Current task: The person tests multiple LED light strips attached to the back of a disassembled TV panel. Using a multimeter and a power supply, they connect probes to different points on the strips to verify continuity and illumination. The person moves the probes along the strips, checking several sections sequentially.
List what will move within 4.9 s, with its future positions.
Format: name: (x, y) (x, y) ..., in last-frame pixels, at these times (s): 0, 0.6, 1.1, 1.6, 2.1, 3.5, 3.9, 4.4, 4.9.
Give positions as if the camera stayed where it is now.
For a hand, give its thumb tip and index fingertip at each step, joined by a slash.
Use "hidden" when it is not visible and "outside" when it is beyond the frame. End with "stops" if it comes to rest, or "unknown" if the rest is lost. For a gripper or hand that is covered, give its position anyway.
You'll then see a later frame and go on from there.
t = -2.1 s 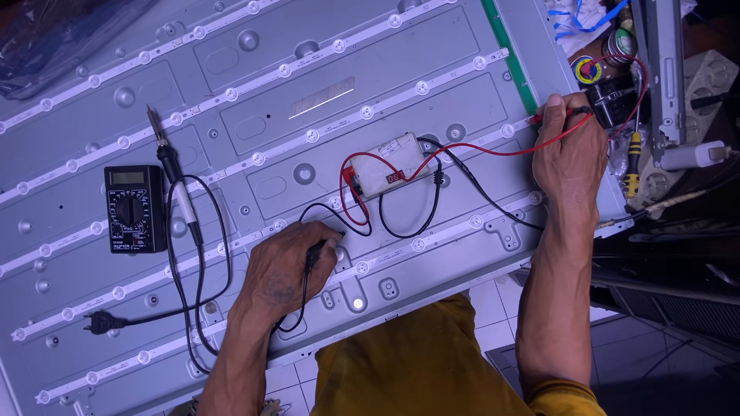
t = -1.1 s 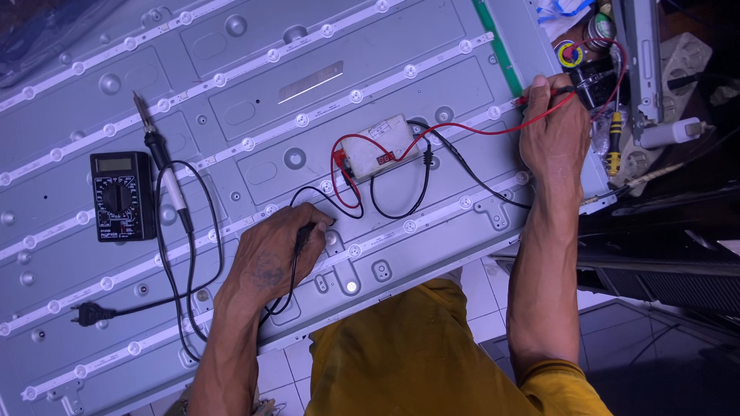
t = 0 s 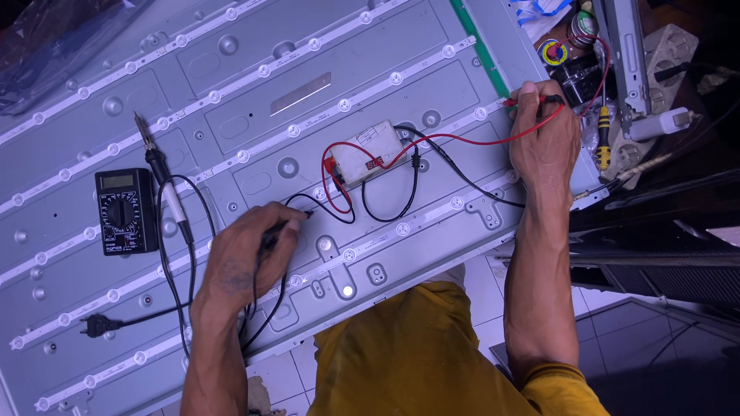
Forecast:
red test probe: (533, 101) (534, 100) (527, 98) (527, 100) (528, 99) (515, 126) (510, 133) stops
black test probe: (277, 229) (245, 220) (226, 223) (217, 225) stops
left hand: (297, 228)/(304, 224) (255, 215)/(268, 214) (235, 219)/(250, 218) (227, 221)/(237, 223) stops
right hand: (537, 84)/(518, 100) (538, 83)/(519, 97) (527, 85)/(517, 101) (527, 84)/(521, 100) (528, 86)/(520, 101) (513, 113)/(512, 128) (509, 120)/(509, 135) stops

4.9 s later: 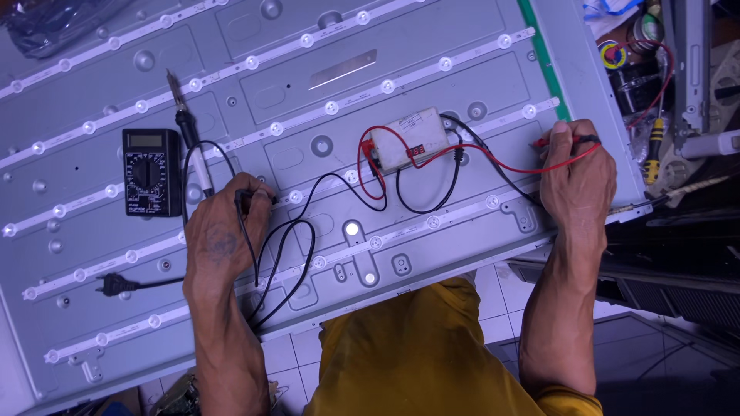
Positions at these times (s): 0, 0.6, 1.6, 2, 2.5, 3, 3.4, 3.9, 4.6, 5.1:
red test probe: (563, 140) (555, 140) (556, 139) (555, 138) (556, 138) (555, 138) (554, 130) stops
right hand: (566, 125)/(556, 142) (556, 127)/(548, 139) (555, 124)/(554, 140) stops

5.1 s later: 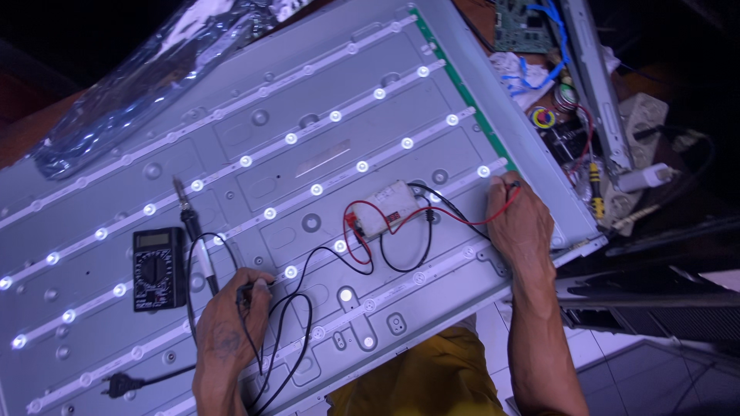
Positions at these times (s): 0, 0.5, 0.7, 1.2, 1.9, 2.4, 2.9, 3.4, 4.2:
red test probe: (503, 186) (501, 203) (487, 205) (494, 203) (494, 205) (486, 217) (333, 229) (345, 216) (313, 215)
black test probe: (249, 290) (247, 290) (247, 289) (248, 291) (249, 294) (248, 294) (278, 267) (262, 247) (196, 250)
left hand: (258, 285)/(272, 285) (257, 288)/(271, 285) (260, 286)/(271, 285) (253, 289)/(263, 291) (254, 294)/(264, 294) (252, 297)/(260, 297) (275, 288)/(287, 261) (281, 259)/(279, 243) (219, 268)/(200, 247)
right hand: (500, 180)/(498, 194) (492, 191)/(485, 208) (476, 197)/(479, 211) (487, 195)/(492, 218) (486, 197)/(479, 211) (470, 206)/(467, 219) (321, 234)/(312, 224) (346, 246)/(332, 217) (311, 240)/(302, 222)

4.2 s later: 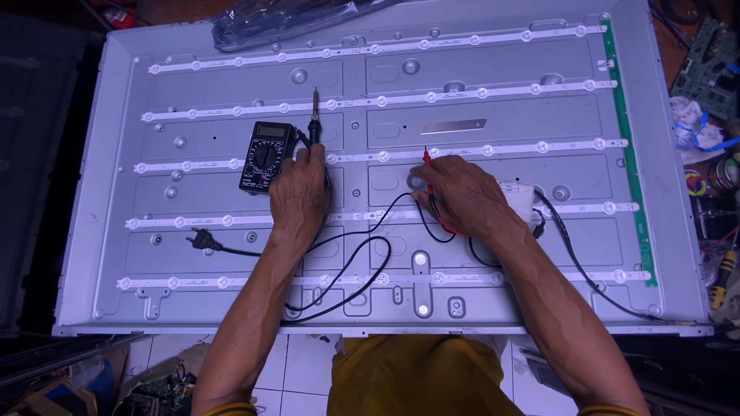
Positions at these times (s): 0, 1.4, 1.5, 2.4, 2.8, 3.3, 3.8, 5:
red test probe: (429, 173) (422, 183) (421, 182) (445, 169) (437, 177) (433, 179) (425, 184) (428, 196)
black test probe: (312, 159) (314, 157) (314, 154) (399, 136) (402, 147) (403, 152) (388, 144) (365, 169)
soldering iron: (314, 138) (327, 144) (326, 142) (393, 117) (388, 127) (385, 134) (404, 125) (399, 144)
left hand: (321, 184)/(317, 158) (335, 178)/(325, 154) (330, 179)/(323, 157) (388, 158)/(389, 134) (376, 169)/(389, 151) (374, 168)/(386, 156) (395, 157)/(394, 145) (378, 192)/(426, 155)
right hand: (417, 195)/(414, 176) (414, 204)/(409, 187) (414, 205)/(408, 188) (428, 177)/(421, 162) (422, 185)/(415, 175) (421, 186)/(411, 170) (433, 195)/(414, 175) (447, 163)/(443, 146)

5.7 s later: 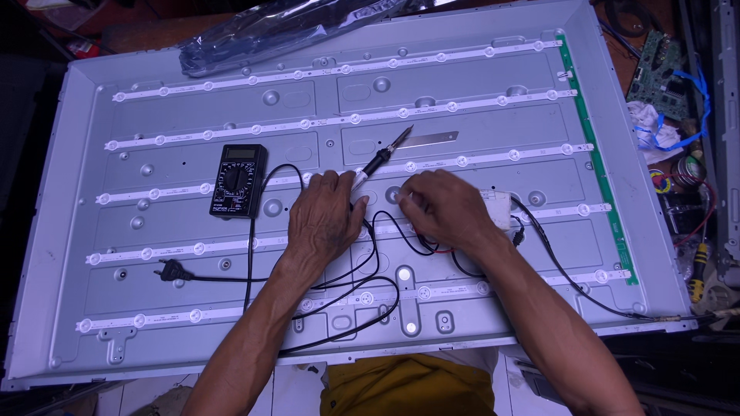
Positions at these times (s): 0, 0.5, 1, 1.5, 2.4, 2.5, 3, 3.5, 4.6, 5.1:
red test probe: (414, 208) (411, 203) (404, 193) (363, 216) (353, 234) (351, 231) (359, 232) (361, 230) (358, 260) (353, 271)
black test probe: (342, 194) (341, 199) (358, 181) (357, 183) (363, 203) (361, 202) (373, 205) (377, 204) (363, 203) (335, 187)
left hand: (366, 203)/(352, 177) (361, 220)/(356, 202) (359, 208)/(375, 211) (359, 205)/(367, 217) (359, 232)/(353, 239) (359, 229)/(351, 238) (366, 229)/(363, 233) (371, 231)/(365, 232) (345, 244)/(362, 240) (298, 214)/(342, 210)
right hand: (403, 198)/(403, 198) (407, 204)/(403, 185) (395, 196)/(396, 188) (407, 190)/(401, 181) (394, 193)/(402, 185) (393, 196)/(404, 187) (445, 383)/(446, 355) outside (362, 219)/(349, 198) (370, 274)/(356, 255)

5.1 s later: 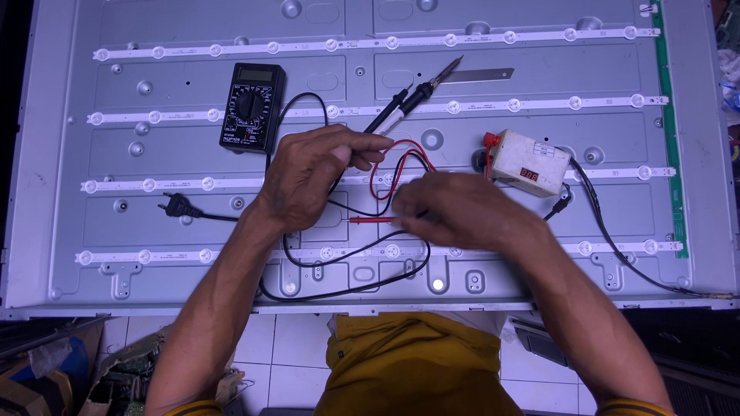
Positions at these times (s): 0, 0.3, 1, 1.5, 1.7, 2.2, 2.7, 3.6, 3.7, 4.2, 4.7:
red test probe: (382, 220) (383, 228) (387, 233) (414, 123) (386, 115) (394, 130) (391, 141) (375, 154) (374, 156) (372, 158) (372, 164)
black test probe: (384, 114) (328, 81) (317, 105) (344, 125) (344, 146) (356, 148) (365, 159) (381, 190) (379, 192) (376, 193) (381, 195)
left hand: (339, 143)/(386, 145) (304, 150)/(335, 88) (310, 130)/(322, 120) (344, 146)/(357, 121) (350, 153)/(364, 128) (351, 152)/(372, 135) (357, 160)/(375, 126) (362, 199)/(361, 191) (357, 204)/(359, 197) (355, 204)/(364, 196) (360, 202)/(364, 187)
right hand: (405, 224)/(389, 201) (399, 226)/(395, 219) (405, 232)/(393, 231) (433, 148)/(405, 129) (388, 162)/(368, 134) (393, 167)/(377, 140) (385, 177)/(375, 148) (383, 185)/(361, 170) (379, 188)/(359, 173) (363, 200)/(364, 183) (361, 204)/(365, 185)

